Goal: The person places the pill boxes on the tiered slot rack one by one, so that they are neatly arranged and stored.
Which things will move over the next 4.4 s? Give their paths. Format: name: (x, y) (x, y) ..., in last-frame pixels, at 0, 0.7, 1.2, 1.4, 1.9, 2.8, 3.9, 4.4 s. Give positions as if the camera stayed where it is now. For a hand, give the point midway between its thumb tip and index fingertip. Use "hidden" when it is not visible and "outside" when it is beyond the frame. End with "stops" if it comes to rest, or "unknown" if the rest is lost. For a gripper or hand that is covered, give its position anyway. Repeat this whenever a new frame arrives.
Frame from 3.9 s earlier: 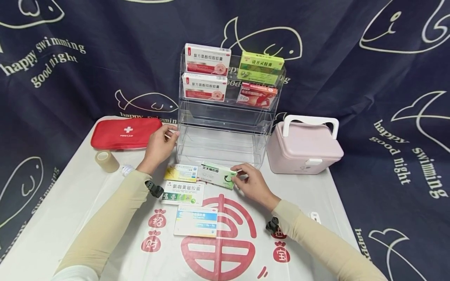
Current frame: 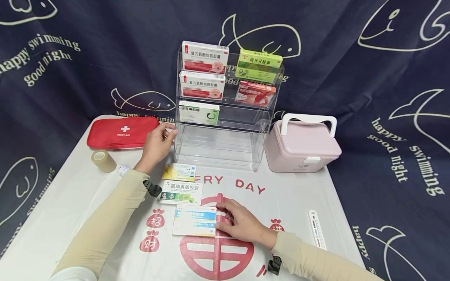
white pill box with blue and orange stripes: (195, 221) (195, 221) (195, 222) (195, 222) (199, 212) (198, 213) (244, 110) (246, 107)
right hand: (219, 216) (215, 216) (215, 218) (215, 219) (218, 211) (216, 212) (265, 108) (266, 103)

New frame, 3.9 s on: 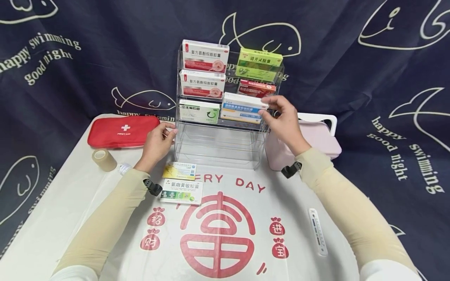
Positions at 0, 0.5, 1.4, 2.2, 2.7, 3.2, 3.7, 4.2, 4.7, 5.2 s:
right hand: (266, 106) (266, 102) (266, 110) (267, 112) (235, 158) (205, 185) (199, 189) (199, 190) (204, 183) (205, 184)

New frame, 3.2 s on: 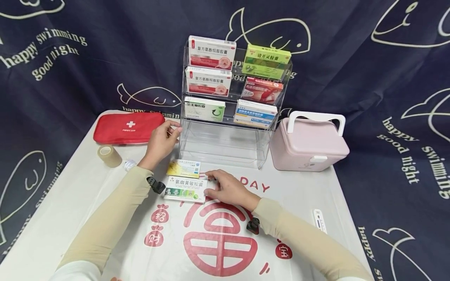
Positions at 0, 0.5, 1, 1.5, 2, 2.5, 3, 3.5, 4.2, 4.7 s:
white pill box with green picture strip: (186, 189) (186, 189) (186, 190) (191, 184) (191, 184) (192, 182) (202, 140) (204, 122) (202, 131) (202, 131)
right hand: (209, 184) (203, 187) (203, 189) (208, 181) (209, 183) (210, 181) (223, 141) (222, 121) (220, 128) (221, 129)

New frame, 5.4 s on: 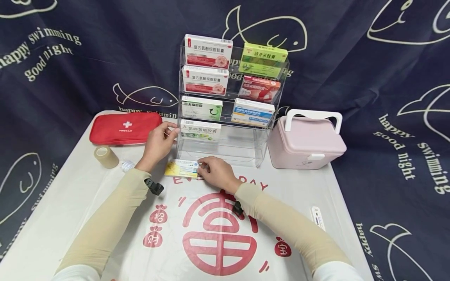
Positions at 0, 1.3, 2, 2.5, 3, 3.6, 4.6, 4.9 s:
yellow and white pill box: (181, 169) (184, 179) (186, 173) (185, 176) (207, 157) (250, 125) (251, 131) (250, 133)
right hand: (201, 165) (198, 175) (201, 170) (202, 174) (227, 157) (270, 127) (270, 131) (267, 132)

